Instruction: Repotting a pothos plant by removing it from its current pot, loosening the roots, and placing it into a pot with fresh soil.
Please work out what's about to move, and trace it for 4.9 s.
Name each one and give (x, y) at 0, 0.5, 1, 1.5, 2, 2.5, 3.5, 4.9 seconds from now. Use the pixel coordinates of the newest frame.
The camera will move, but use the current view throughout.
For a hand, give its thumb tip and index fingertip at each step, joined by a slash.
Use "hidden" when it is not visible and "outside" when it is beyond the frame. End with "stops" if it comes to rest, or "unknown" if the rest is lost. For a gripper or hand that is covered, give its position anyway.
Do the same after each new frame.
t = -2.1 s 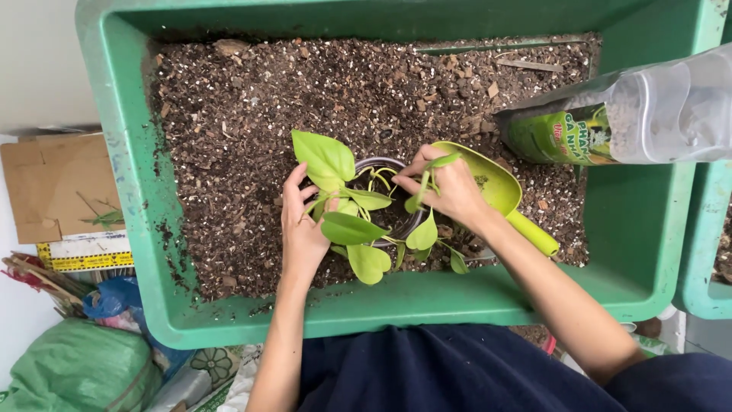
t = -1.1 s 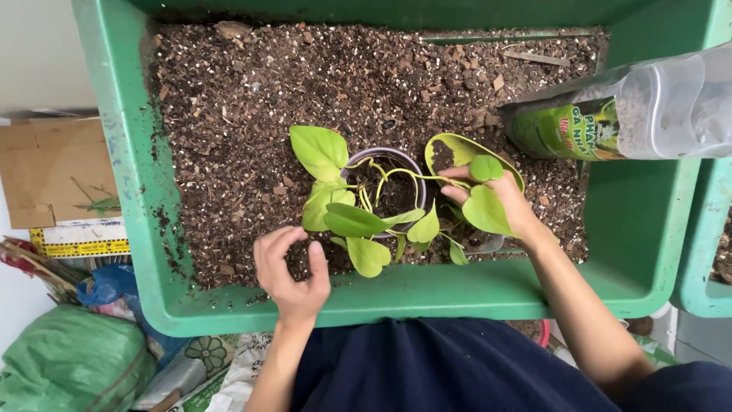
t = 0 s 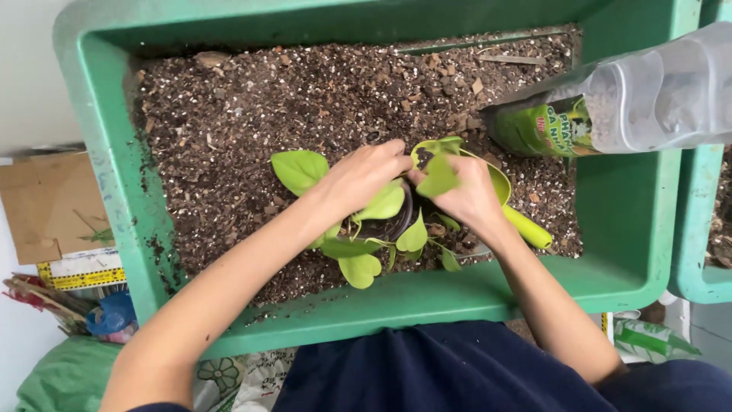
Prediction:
lime green plastic scoop: (489, 183) (470, 184) (399, 134) (343, 116) (465, 141) (477, 171) (483, 139) (348, 95)
pothos plant: (366, 217) (361, 214) (355, 213) (352, 217) (348, 212) (341, 204) (358, 212) (346, 214)
left hand: (398, 184)/(407, 171) (382, 180)/(395, 184) (380, 195)/(381, 188) (367, 185)/(370, 184) (365, 198)/(372, 194) (364, 177)/(370, 171) (365, 193)/(382, 187) (277, 197)/(290, 195)
right hand: (419, 176)/(434, 178) (488, 218)/(512, 207) (416, 145)/(432, 137) (342, 122)/(356, 118) (490, 144)/(494, 151) (506, 154)/(539, 165) (520, 132)/(586, 153) (376, 100)/(376, 97)

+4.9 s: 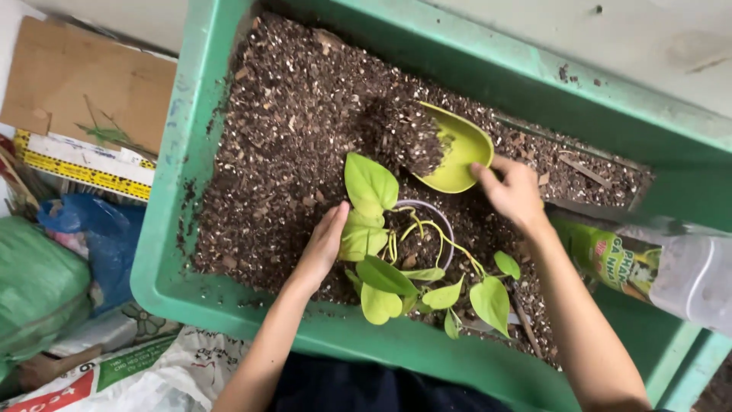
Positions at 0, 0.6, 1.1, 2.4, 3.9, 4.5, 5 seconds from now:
lime green plastic scoop: (452, 149) (520, 160) (520, 175) (452, 150) (464, 160) stops
pothos plant: (395, 252) (406, 256) (429, 280) (429, 281) (412, 266) (411, 270) (406, 263)
left hand: (344, 208)/(348, 206) (384, 216)/(382, 203) (405, 264)/(405, 245) (390, 255)/(401, 252) (385, 245)/(391, 226) (439, 232)/(440, 219) (432, 222)/(434, 216)
right hand: (476, 167)/(474, 161) (554, 144)/(562, 158) (536, 154)/(559, 151) (488, 138)/(485, 130) (508, 189)/(529, 157) (476, 261)/(477, 248) (483, 235)/(478, 228)

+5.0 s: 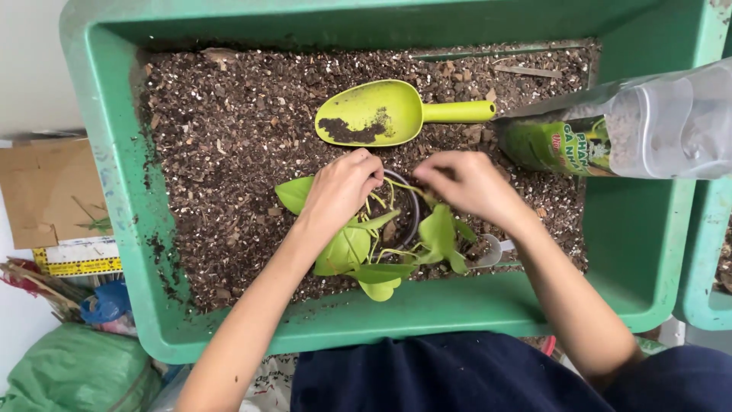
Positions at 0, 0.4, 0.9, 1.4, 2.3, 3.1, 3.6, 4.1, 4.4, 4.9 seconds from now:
pothos plant: (372, 231) (377, 225) (372, 214) (391, 211) (393, 214) (383, 226) (383, 224) (382, 224) (384, 229) (388, 225)
small purple plastic pot: (379, 211) (380, 209) (373, 195) (372, 202) (373, 210) stops
left hand: (376, 183)/(375, 177) (376, 181)/(379, 172) (355, 169)/(357, 164) (348, 207)/(347, 179) (360, 173)/(358, 150) (332, 183)/(332, 171) (347, 202)/(364, 189) (349, 196)/(353, 171) (358, 207)/(356, 195) (367, 211)/(367, 198)
right hand: (421, 175)/(417, 170) (501, 175)/(493, 164) (468, 252)/(465, 260) (472, 188)/(469, 191) (423, 189)/(412, 179) (420, 192)/(414, 185) (398, 201)/(387, 181) (393, 204)/(381, 177) (390, 197)/(388, 179) (388, 185)/(392, 176)

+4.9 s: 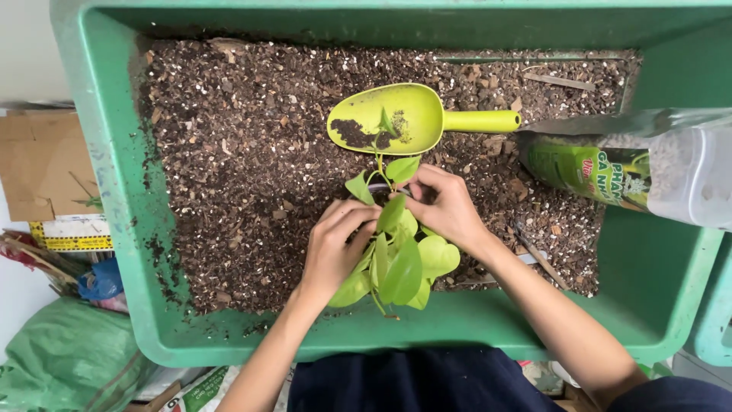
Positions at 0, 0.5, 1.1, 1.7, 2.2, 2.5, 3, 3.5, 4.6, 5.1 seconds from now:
lime green plastic scoop: (398, 119) (398, 119) (398, 119) (396, 124) (369, 126) (313, 142) (352, 104) (416, 86) (465, 98) (410, 125)
pothos plant: (396, 240) (397, 242) (395, 242) (398, 235) (399, 225) (389, 226) (378, 224) (389, 221) (402, 225) (405, 227)
left hand: (375, 225)/(376, 212) (373, 202)/(339, 198) (385, 206)/(384, 193) (373, 205)/(375, 187) (361, 226)/(366, 190) (388, 237)/(365, 203) (387, 250)/(355, 200) (392, 217)/(381, 205) (376, 212)/(377, 201) (379, 220)/(375, 205)
right hand: (399, 196)/(404, 188) (398, 210)/(392, 189) (410, 207)/(403, 193) (434, 148)/(448, 110) (407, 129)/(419, 99) (336, 144)/(343, 118) (395, 72)/(393, 59) (462, 61)/(471, 51) (519, 66)/(526, 49) (447, 99)/(440, 76)

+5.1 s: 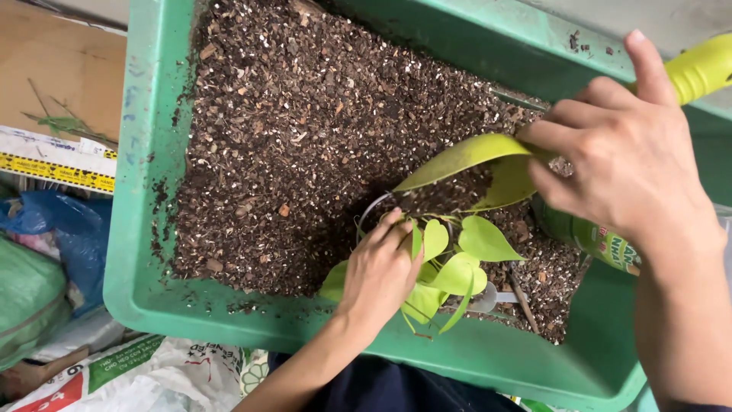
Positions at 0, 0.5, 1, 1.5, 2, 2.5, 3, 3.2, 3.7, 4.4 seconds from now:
lime green plastic scoop: (492, 172) (458, 181) (467, 182) (460, 178) (450, 144) stops
pothos plant: (438, 263) (434, 267) (432, 271) (429, 269) (428, 264) (420, 263) (420, 262) (420, 262) (419, 264) (425, 268)
left hand: (413, 248)/(412, 231) (413, 248)/(407, 233) (404, 254)/(402, 235) (410, 257)/(399, 234) (417, 253)/(414, 225) (365, 213)/(378, 176) (386, 228)/(384, 217) (393, 230)/(383, 219) (378, 226)/(386, 215) (366, 202)/(364, 193)
right hand: (538, 160)/(540, 137) (507, 187)/(495, 164) (520, 190)/(500, 164) (524, 191)/(510, 156) (472, 160)/(484, 129) (424, 220)/(418, 209) (419, 227)/(415, 215) (416, 229)/(414, 214) (429, 221)/(413, 218) (519, 213)/(531, 213)

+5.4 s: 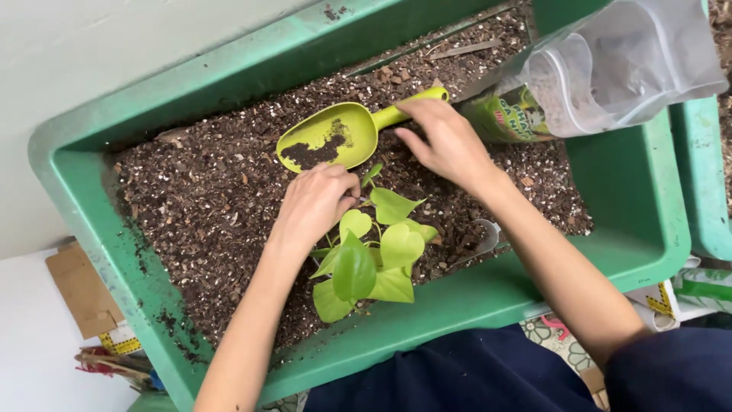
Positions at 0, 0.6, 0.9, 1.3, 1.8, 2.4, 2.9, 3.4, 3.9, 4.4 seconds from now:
lime green plastic scoop: (340, 136) (338, 156) (280, 175) (251, 187) (415, 138) (493, 210) (470, 215) (448, 214) (460, 202) (472, 205)
pothos plant: (368, 246) (362, 254) (367, 264) (367, 264) (367, 264) (369, 256) stops
left hand: (351, 204)/(348, 197) (350, 211)/(349, 203) (266, 233)/(262, 224) (218, 270)/(206, 258) (361, 199)/(363, 180) (350, 249)/(351, 241) (337, 233)/(335, 228) (340, 232)/(337, 226) (339, 262)/(361, 230) (344, 231)/(355, 218)
right hand: (400, 132)/(402, 107) (359, 158)/(364, 129) (294, 175)/(300, 149) (265, 185)/(267, 170) (442, 159)/(453, 163) (537, 198)/(550, 208) (494, 189)/(520, 182) (460, 196)/(510, 192) (475, 182)/(513, 172) (488, 173)/(517, 164)

